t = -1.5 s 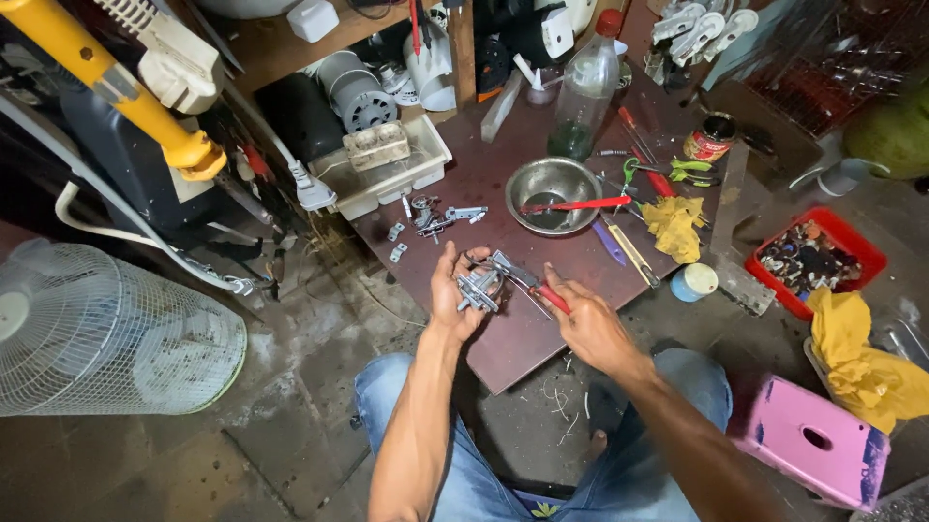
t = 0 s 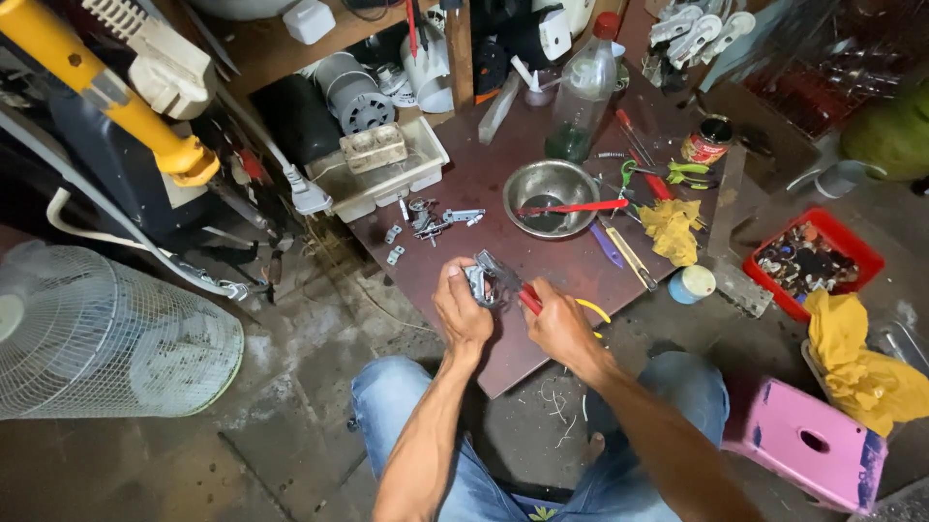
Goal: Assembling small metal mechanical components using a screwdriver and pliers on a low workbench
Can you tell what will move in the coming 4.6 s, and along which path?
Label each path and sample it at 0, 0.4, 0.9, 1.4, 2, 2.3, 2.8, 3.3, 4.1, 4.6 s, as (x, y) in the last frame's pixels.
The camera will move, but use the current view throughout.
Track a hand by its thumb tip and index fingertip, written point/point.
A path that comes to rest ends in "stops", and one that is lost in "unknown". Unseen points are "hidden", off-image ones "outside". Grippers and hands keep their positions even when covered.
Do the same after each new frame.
gray metal carburetor assembly: (480, 281) (487, 283) (473, 278) (425, 268) (402, 247) (414, 250) (448, 272) (448, 276) (393, 269) (397, 262)
red-handled pliers: (523, 293) (528, 294) (532, 284) (567, 265) stops
left hand: (448, 271)/(476, 267) (459, 279)/(476, 266) (446, 268)/(470, 260) (410, 254)/(410, 248) (373, 247)/(383, 251) (391, 253)/(386, 245) (443, 284)/(418, 231) (454, 286)/(427, 236) (357, 250)/(365, 253) (383, 268)/(374, 245)
right hand: (527, 309)/(531, 301) (532, 311)/(529, 297) (536, 303)/(530, 273) (571, 287)/(580, 259) (491, 268)/(491, 278) (456, 278)/(458, 273) (469, 257)/(468, 246) (466, 269)/(464, 264) (496, 235)/(492, 231) (469, 204)/(466, 205)

